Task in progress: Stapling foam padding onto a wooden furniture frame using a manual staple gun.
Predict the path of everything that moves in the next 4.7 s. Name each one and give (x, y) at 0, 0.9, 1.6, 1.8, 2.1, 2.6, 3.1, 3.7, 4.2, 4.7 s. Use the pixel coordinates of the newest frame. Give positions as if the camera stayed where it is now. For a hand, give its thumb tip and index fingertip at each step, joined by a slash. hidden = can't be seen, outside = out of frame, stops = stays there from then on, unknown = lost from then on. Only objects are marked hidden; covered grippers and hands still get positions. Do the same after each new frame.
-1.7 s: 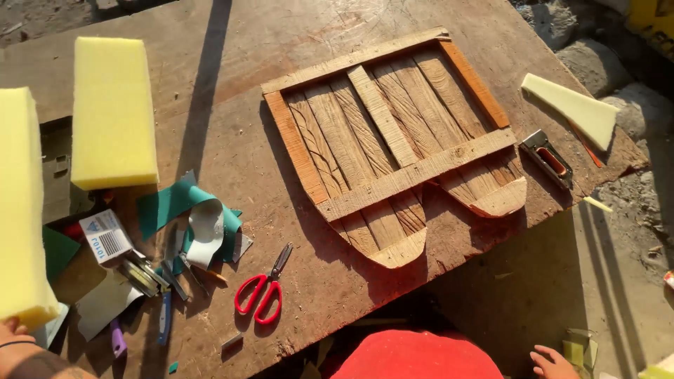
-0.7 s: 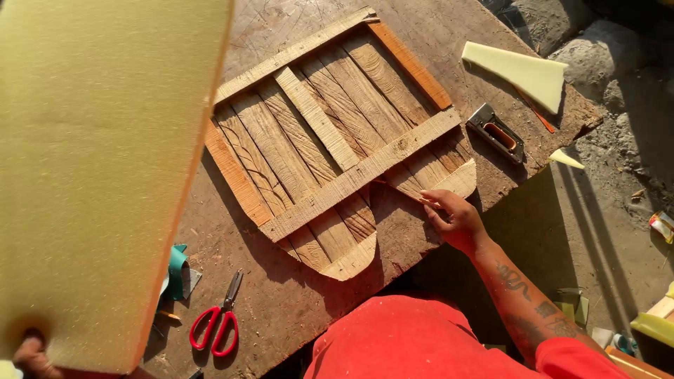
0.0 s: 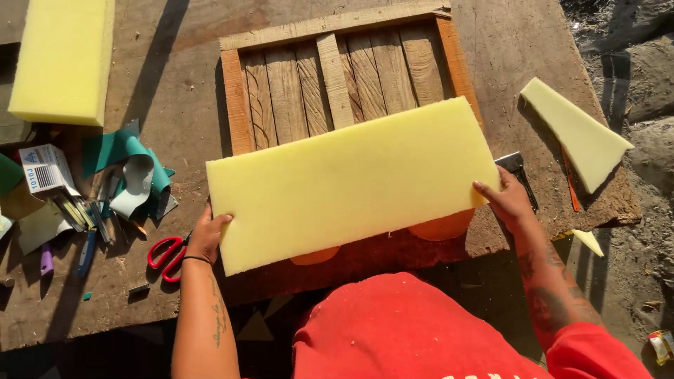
long yellow foam sheet: (353, 184) (367, 198) (297, 71) (292, 158) (371, 190) (367, 195) (363, 198) (379, 193) (376, 192) (382, 194)
left hand: (232, 218)/(224, 199) (314, 266)/(317, 229) (373, 186)/(367, 171) (385, 245)/(389, 243) (322, 290)/(319, 292) (246, 229)/(229, 222) (318, 257)/(311, 222) (326, 243)/(345, 229) (324, 249)/(351, 232) (322, 177)/(310, 164)
right hand: (475, 181)/(499, 164) (437, 251)/(439, 207) (445, 187)/(438, 166) (496, 185)/(513, 156) (493, 205)/(521, 179) (446, 237)/(435, 220) (434, 249)/(430, 212) (464, 235)/(446, 212) (467, 225)/(448, 209) (462, 234)/(446, 209)

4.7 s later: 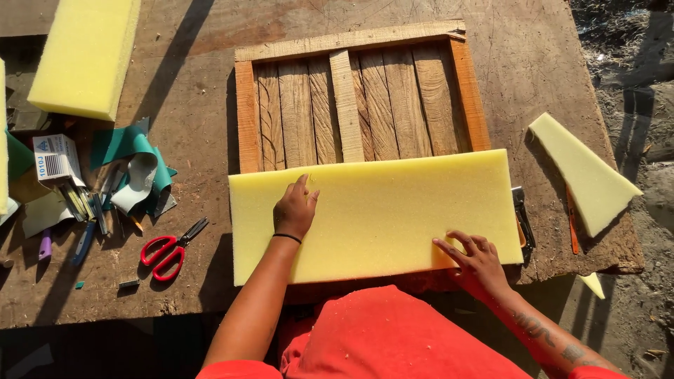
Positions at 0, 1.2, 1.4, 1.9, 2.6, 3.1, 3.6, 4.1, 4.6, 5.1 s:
long yellow foam sheet: (375, 218) (368, 214) (373, 219) (368, 221) (378, 227) (378, 227) (372, 223) (391, 208) (398, 211) (400, 214)
metal staple gun: (522, 223) (522, 223) (522, 223) (522, 223) (523, 224) (574, 231) (275, 349) (319, 297) (310, 296) (309, 286)
left hand: (317, 194)/(308, 180) (257, 192)/(226, 184) (318, 281)/(307, 234) (286, 277)/(314, 244) (297, 337)/(284, 326) (382, 341)/(379, 321) (282, 342)/(285, 352) (319, 308)/(309, 299) (310, 319)/(309, 317) (309, 306)/(308, 309)
right hand: (453, 266)/(439, 240) (475, 172)/(498, 150) (432, 272)/(429, 214) (445, 249)/(420, 219) (516, 261)/(527, 223) (578, 259)/(577, 241) (330, 323)/(323, 319) (333, 270)/(290, 279) (336, 275)/(293, 275) (336, 277)/(290, 273)

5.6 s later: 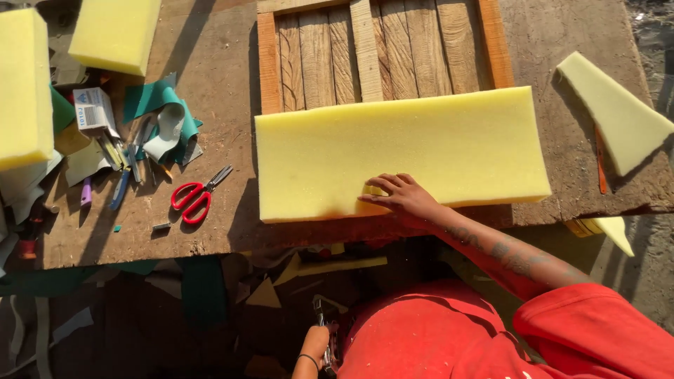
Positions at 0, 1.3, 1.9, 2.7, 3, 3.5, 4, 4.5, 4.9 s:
metal staple gun: (326, 335) (461, 223) (496, 206) (497, 194) (470, 234) (348, 270) (235, 169) (222, 155) (222, 155)
left hand: (339, 324)/(341, 328) (476, 238)/(465, 239) (507, 218)/(491, 224) (501, 217)/(495, 224) (477, 254)/(471, 258) (348, 263)/(358, 270) (246, 170)/(230, 171) (267, 137)/(259, 138) (268, 136)/(262, 140)
right hand: (389, 207)/(363, 196) (490, 195)/(453, 202) (492, 192)/(443, 196) (486, 185)/(451, 193) (486, 183)/(452, 191) (489, 190)/(459, 194) (401, 149)/(398, 143) (292, 130)/(293, 120) (278, 141)/(276, 126)

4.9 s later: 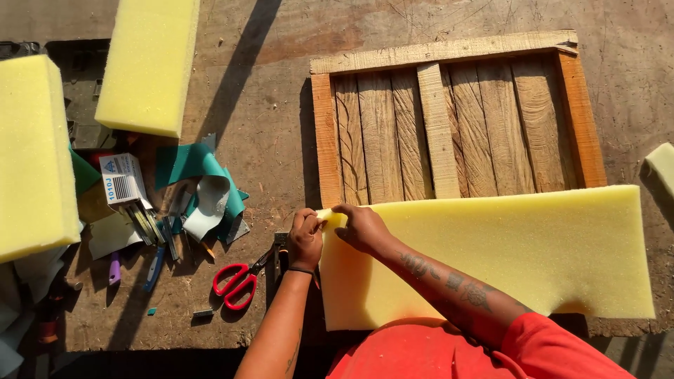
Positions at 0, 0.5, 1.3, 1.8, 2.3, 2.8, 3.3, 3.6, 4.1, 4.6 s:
long yellow foam sheet: (484, 259) (497, 265) (505, 266) (500, 265) (494, 263) (452, 256) (477, 258) (525, 259) (513, 253) (527, 255)
metal staple gun: (280, 253) (291, 257) (334, 222) (333, 227) (297, 239) (461, 231) (649, 216) (598, 207) (588, 208) (597, 199)
left hand: (324, 219)/(319, 224) (299, 267)/(287, 258) (331, 238)/(324, 247) (322, 245)/(319, 246) (305, 235)/(300, 235) (435, 250)/(439, 231) (631, 214)/(624, 219) (582, 204)/(581, 212) (592, 219)/(569, 213) (599, 213)/(576, 208)
right hand: (340, 233)/(337, 212) (345, 241)/(338, 227) (344, 248)/(350, 248) (345, 245)/(344, 242) (361, 251)/(350, 242) (609, 214)/(625, 181) (600, 210)/(600, 210) (613, 200)/(610, 196) (605, 199)/(598, 201) (609, 206)/(611, 203)

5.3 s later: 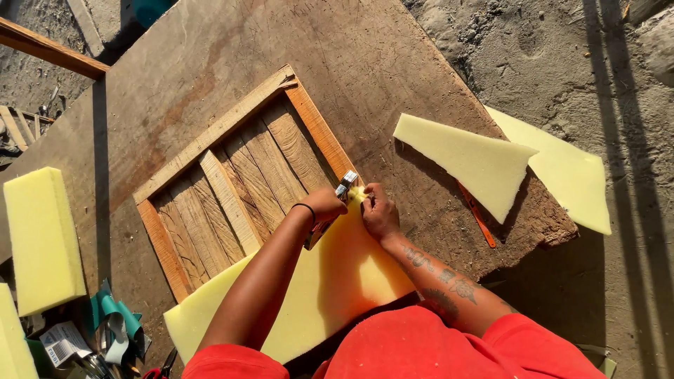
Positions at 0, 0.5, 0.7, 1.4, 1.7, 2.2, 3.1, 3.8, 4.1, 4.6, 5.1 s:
long yellow foam sheet: (292, 290) (310, 279) (306, 276) (313, 273) (328, 265) (286, 294) (281, 295) (283, 299) (292, 293) (294, 291) (298, 287)
metal staple gun: (332, 207) (334, 189) (334, 191) (337, 185) (339, 183) (245, 249) (267, 315) (267, 315) (267, 315) (258, 311) (229, 291)
left hand: (341, 213)/(336, 214) (317, 195)/(326, 192) (319, 191)/(328, 191) (337, 180)/(334, 178) (339, 179)/(337, 174) (260, 249)/(251, 244) (245, 266)/(247, 274) (254, 265)/(255, 271) (262, 263)/(262, 263) (269, 320)/(254, 311) (234, 295)/(234, 291)
right hand: (366, 201)/(366, 193) (363, 219)/(360, 206) (362, 218)/(359, 204) (361, 214)/(363, 197) (364, 211)/(367, 208) (346, 211)/(336, 197) (261, 257)/(263, 260) (256, 264)/(263, 269) (270, 271)/(262, 269) stops

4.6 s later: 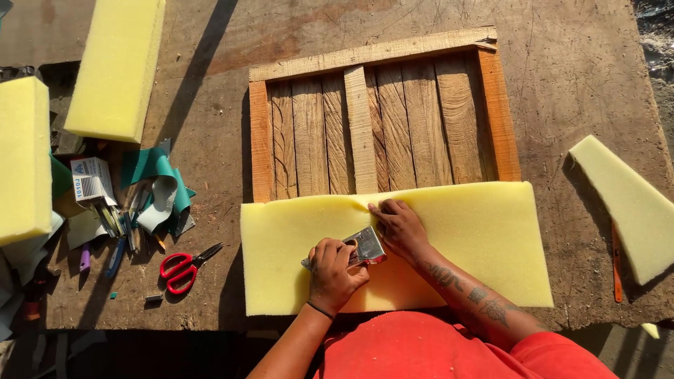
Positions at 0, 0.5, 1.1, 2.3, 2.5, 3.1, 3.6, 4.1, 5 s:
long yellow foam sheet: (396, 249) (401, 248) (404, 248) (406, 250) (406, 251) (401, 250) (391, 255) (394, 251) (437, 243)
metal staple gun: (353, 251) (345, 216) (358, 207) (355, 190) (359, 194) (358, 187) (274, 174) (210, 273) (218, 273)
wooden slatted furniture frame: (369, 174) (369, 174) (369, 174) (369, 174) (369, 174) (369, 174) (369, 174) (369, 174) (397, 166)
left hand: (362, 265)/(351, 249) (352, 223)/(350, 219) (373, 215)/(360, 216) (349, 183)/(349, 185) (352, 184)/(349, 184) (358, 180)/(353, 178) (278, 188)/(267, 184) (247, 238)/(232, 234) (309, 251)/(293, 258)
right hand: (379, 221)/(371, 211) (379, 218)/(374, 211) (378, 220)/(380, 218) (377, 220)/(370, 211) (374, 220)/(369, 213) (375, 218)/(370, 211) (374, 225)/(365, 202) (372, 197)/(374, 190) (531, 274)/(548, 262)

